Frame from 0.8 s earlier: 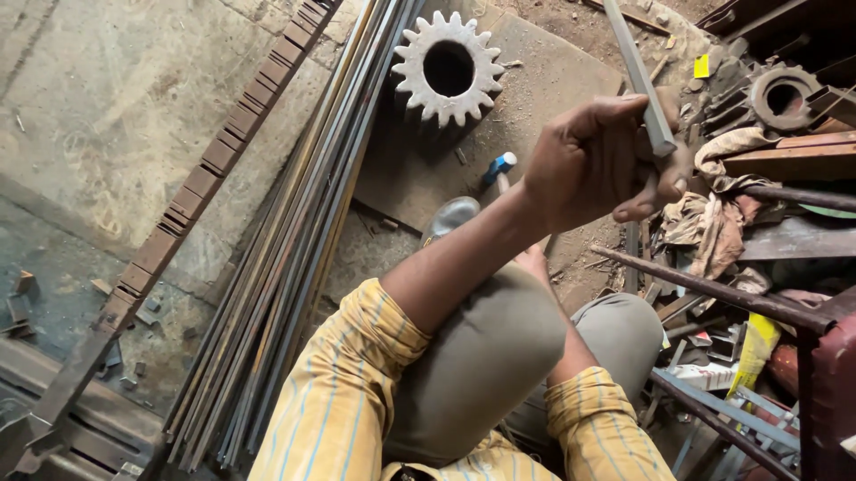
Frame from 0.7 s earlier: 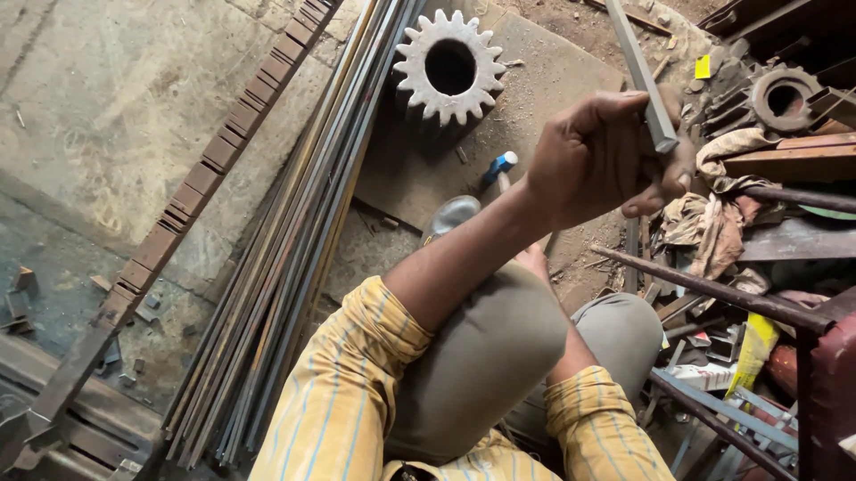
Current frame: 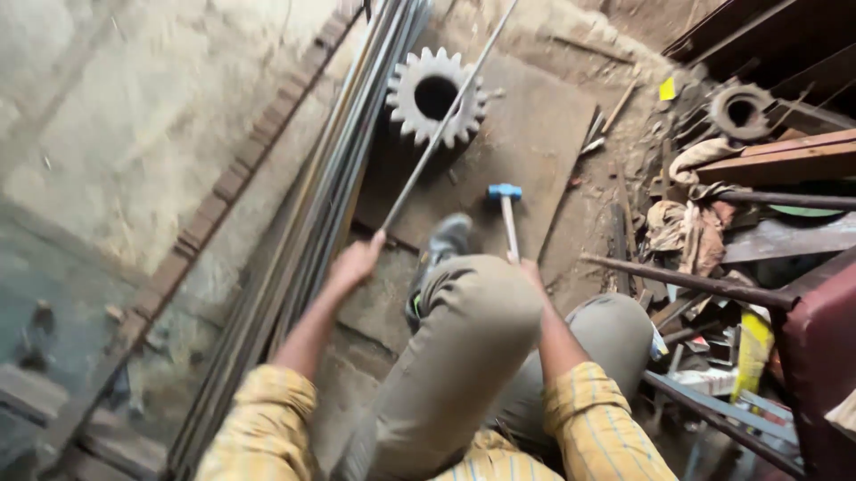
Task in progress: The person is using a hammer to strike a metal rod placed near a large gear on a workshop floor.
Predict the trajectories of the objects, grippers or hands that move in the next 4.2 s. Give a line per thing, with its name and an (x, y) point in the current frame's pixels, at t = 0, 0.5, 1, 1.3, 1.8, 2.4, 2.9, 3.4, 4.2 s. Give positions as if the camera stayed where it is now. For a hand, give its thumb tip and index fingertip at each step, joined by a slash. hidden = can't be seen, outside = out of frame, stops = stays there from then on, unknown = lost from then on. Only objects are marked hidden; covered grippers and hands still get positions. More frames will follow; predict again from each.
long square metal rod: (449, 118) (451, 113) (467, 99) (467, 109) stops
blue-headed hammer: (508, 220) (503, 239) hidden hidden hidden hidden hidden hidden hidden
mobile phone: hidden hidden hidden hidden hidden hidden hidden (349, 418) (355, 363)
left hand: (384, 233)/(379, 261) (356, 262)/(349, 273) (375, 220)/(362, 232) (371, 290)/(367, 277) (349, 397)/(355, 379) (366, 401)/(373, 377) (340, 406)/(346, 391) (359, 441)/(358, 413) (349, 370)/(338, 340)
right hand: (508, 252)/(504, 264) (525, 237)/(539, 219) (516, 264)/(538, 211) (446, 363)/(423, 317) (443, 380)/(413, 317) (444, 374)/(411, 316) (427, 353)/(415, 307) (424, 330)/(419, 303) (481, 270)/(451, 265)

